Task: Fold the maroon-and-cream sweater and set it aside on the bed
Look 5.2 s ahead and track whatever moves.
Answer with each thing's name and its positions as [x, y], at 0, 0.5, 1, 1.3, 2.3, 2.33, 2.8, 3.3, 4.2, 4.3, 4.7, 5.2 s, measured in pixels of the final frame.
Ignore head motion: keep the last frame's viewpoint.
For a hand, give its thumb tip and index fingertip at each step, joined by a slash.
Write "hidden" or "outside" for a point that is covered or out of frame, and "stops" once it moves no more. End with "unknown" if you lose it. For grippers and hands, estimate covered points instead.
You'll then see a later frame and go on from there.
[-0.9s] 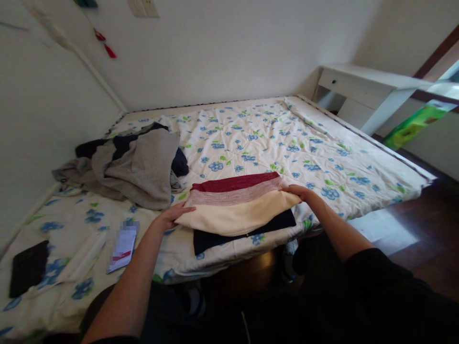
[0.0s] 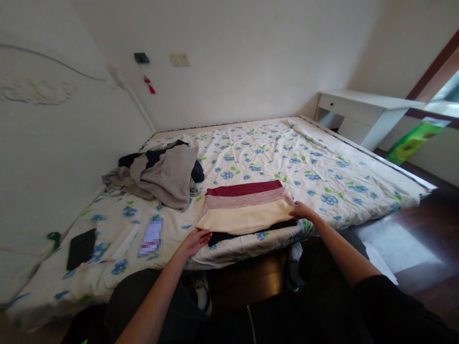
left hand: [212, 232]/[206, 230] [219, 233]/[221, 232] [234, 232]/[236, 233] [234, 232]/[235, 234] [214, 189]/[211, 195] [214, 189]/[211, 195] [214, 187]/[211, 190] [208, 189]/[205, 188] [223, 201]/[220, 193] stops
right hand: [287, 214]/[289, 207] [272, 226]/[267, 225] [267, 225]/[264, 225] [268, 228]/[266, 230] [273, 184]/[274, 186] [272, 184]/[273, 186] [272, 180]/[272, 183] [276, 184]/[277, 185] [224, 194]/[224, 187] [218, 195]/[217, 189] [225, 197]/[227, 190] [257, 190]/[260, 183]

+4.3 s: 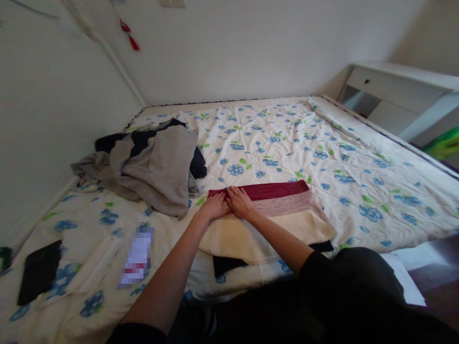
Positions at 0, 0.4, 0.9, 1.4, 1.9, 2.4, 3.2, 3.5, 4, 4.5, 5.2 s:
maroon-and-cream striped sweater: [265, 223] [262, 225] [255, 221] [257, 222] [257, 222] [261, 222] [265, 225] [285, 246] [420, 167] [395, 196] [395, 196]
left hand: [231, 209]/[228, 194] [232, 210]/[227, 195] [231, 209]/[226, 194] [231, 204]/[226, 192] [225, 197]/[223, 188] [202, 208]/[196, 205] [222, 246]/[222, 239] [213, 259]/[222, 248] [346, 174]/[350, 167] [277, 238]/[276, 232] [222, 238]/[226, 234]
right hand: [226, 199]/[225, 190] [236, 202]/[237, 191] [277, 193]/[279, 184] [284, 187]/[290, 179] [282, 190]/[284, 182] [315, 194]/[315, 202] [318, 221]/[314, 223] unknown

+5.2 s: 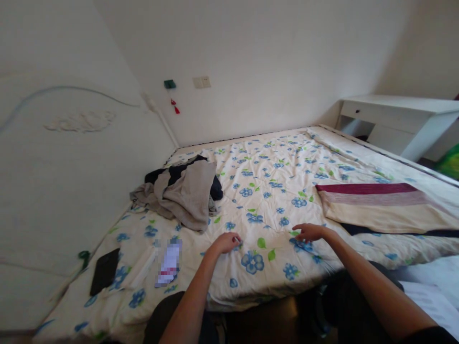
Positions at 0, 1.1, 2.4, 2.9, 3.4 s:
grey knit sweater: [184, 195] [264, 245] [259, 211] [266, 207] [278, 234]
left hand: [237, 244]/[240, 242] [257, 216]/[256, 208] [218, 198]/[218, 201] [215, 172]/[217, 177] [243, 236]/[236, 232]

